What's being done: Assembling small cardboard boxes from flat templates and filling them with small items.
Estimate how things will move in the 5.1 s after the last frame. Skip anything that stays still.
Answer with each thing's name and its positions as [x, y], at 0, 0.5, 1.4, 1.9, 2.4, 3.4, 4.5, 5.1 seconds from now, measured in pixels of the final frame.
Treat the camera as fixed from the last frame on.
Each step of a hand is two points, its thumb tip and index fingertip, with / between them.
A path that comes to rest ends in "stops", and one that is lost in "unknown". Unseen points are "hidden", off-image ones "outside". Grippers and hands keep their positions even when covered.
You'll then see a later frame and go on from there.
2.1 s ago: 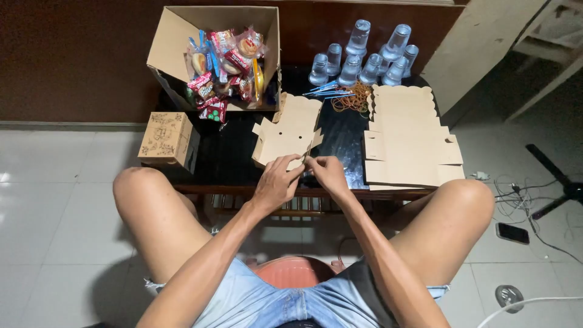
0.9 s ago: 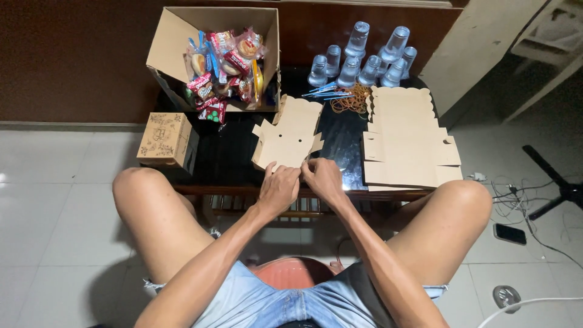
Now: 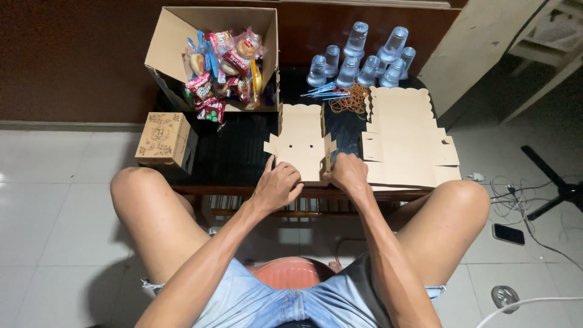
foldable brown cardboard box with scalloped lid: [301, 145] [302, 145] [303, 147] [304, 147] [313, 151] [320, 160] [313, 156] [311, 154]
left hand: [301, 185]/[297, 183] [276, 149]/[271, 141] [282, 154]/[278, 153] [288, 164]/[280, 164] [293, 171]/[287, 175] [289, 170]/[290, 168] [288, 163]/[288, 168] [290, 162]/[289, 166]
right hand: [327, 174]/[333, 174] [278, 177]/[287, 162] [284, 189]/[276, 183] [287, 184]/[289, 178] [297, 163]/[288, 154] [294, 162]/[294, 160] [289, 165]/[289, 163] [288, 166]/[287, 162]

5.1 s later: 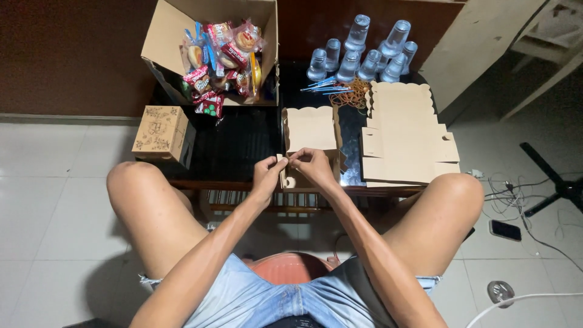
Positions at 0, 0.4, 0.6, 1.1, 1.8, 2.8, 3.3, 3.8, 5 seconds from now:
foldable brown cardboard box with scalloped lid: [312, 149] [315, 149] [312, 149] [311, 151] [307, 151] [294, 161] [282, 160] [282, 154] [283, 155]
left hand: [290, 158]/[289, 162] [287, 157]/[289, 160] [287, 158]/[289, 159] [287, 157]/[286, 158] [283, 156]/[281, 157] [267, 157]/[262, 163] [316, 176]/[303, 163] [304, 187]/[312, 174] [305, 193]/[306, 183]
right hand: [288, 161]/[287, 158] [290, 160]/[290, 156] [289, 161]/[288, 156] [292, 160]/[289, 156] [276, 170]/[276, 162] [312, 186]/[320, 164] [309, 162]/[312, 158] [316, 155]/[317, 157] [307, 155]/[314, 162]

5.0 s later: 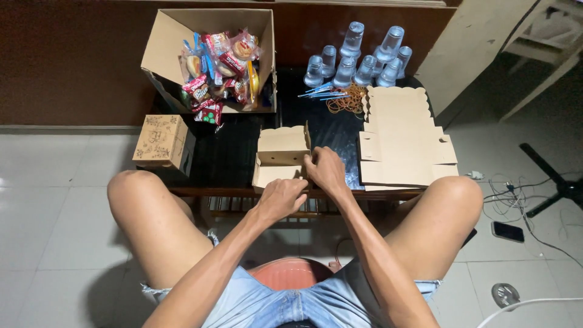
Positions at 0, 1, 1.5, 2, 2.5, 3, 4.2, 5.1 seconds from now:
foldable brown cardboard box with scalloped lid: [281, 159] [264, 156] [261, 157] [263, 158] [272, 159] stops
left hand: [303, 197]/[305, 187] [289, 164]/[288, 160] [283, 162]/[286, 161] [286, 165]/[287, 166] [294, 171]/[295, 170] [291, 167]/[297, 167] [287, 166]/[290, 169] [290, 167]/[289, 171]
right hand: [305, 160]/[313, 166] [286, 169]/[289, 169] [287, 172]/[291, 160] [295, 171]/[299, 161] [296, 171]/[304, 163] [295, 167]/[305, 162] [295, 166]/[301, 161] [296, 165]/[297, 167]

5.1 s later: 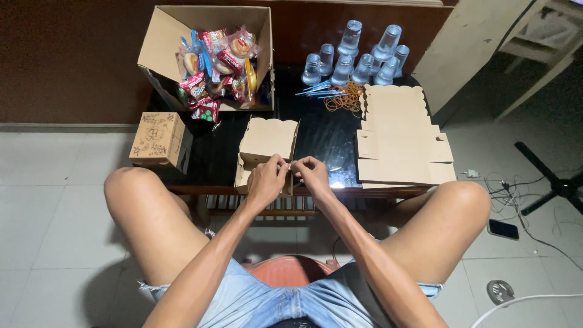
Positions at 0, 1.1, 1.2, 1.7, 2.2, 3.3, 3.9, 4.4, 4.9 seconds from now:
foldable brown cardboard box with scalloped lid: [266, 157] [268, 156] [268, 157] [287, 159] [287, 159] [287, 155] [296, 163] [306, 165] [309, 160]
left hand: [287, 166]/[286, 169] [287, 170]/[290, 167] [288, 172]/[293, 169] [290, 165]/[293, 164] [278, 157]/[255, 132] [261, 149]/[257, 126] [270, 157]/[271, 144] [280, 161]/[284, 153] [278, 159]/[283, 148]
right hand: [293, 163]/[294, 166] [290, 163]/[293, 167] [293, 165]/[295, 168] [313, 162]/[317, 166] [311, 163]/[315, 165] [310, 155]/[316, 158] [287, 158]/[291, 143] [282, 154]/[277, 150] [284, 154]/[281, 150]

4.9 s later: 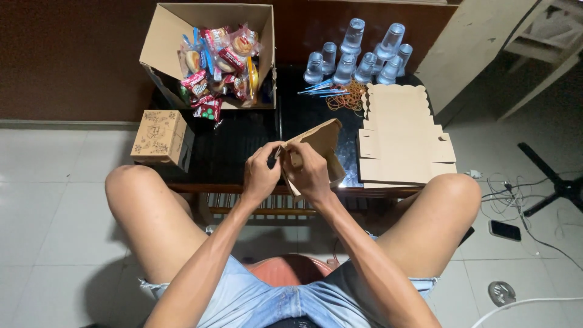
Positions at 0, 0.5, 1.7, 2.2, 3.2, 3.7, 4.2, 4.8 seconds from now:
foldable brown cardboard box with scalloped lid: [312, 159] [316, 155] [314, 152] [315, 153] [314, 150] [312, 147] [309, 144] [305, 143]
right hand: [286, 152]/[283, 148] [289, 147]/[298, 139] [284, 151]/[284, 145] [284, 153]/[284, 148] [286, 152]/[285, 147] [287, 148]/[286, 145] [287, 148]/[285, 143] [281, 148]/[282, 147]

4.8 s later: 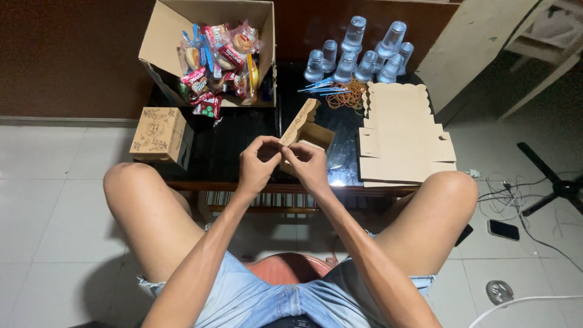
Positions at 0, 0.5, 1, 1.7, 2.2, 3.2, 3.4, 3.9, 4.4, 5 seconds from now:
foldable brown cardboard box with scalloped lid: [305, 141] [305, 139] [300, 160] [288, 159] [283, 163] [274, 165] stops
left hand: [284, 154]/[282, 142] [284, 161]/[282, 145] [281, 157]/[281, 140] [261, 143]/[251, 121] [301, 164]/[301, 147] [277, 145]/[276, 139] [270, 144]/[269, 136] [283, 151]/[280, 148] [284, 151]/[282, 149] [288, 155]/[287, 151]
right hand: [281, 147]/[282, 145] [285, 149]/[284, 150] [280, 149]/[282, 154] [316, 140]/[320, 137] [300, 147]/[301, 144] [295, 155]/[290, 155] [295, 157]/[288, 154] [291, 148]/[290, 145] stops

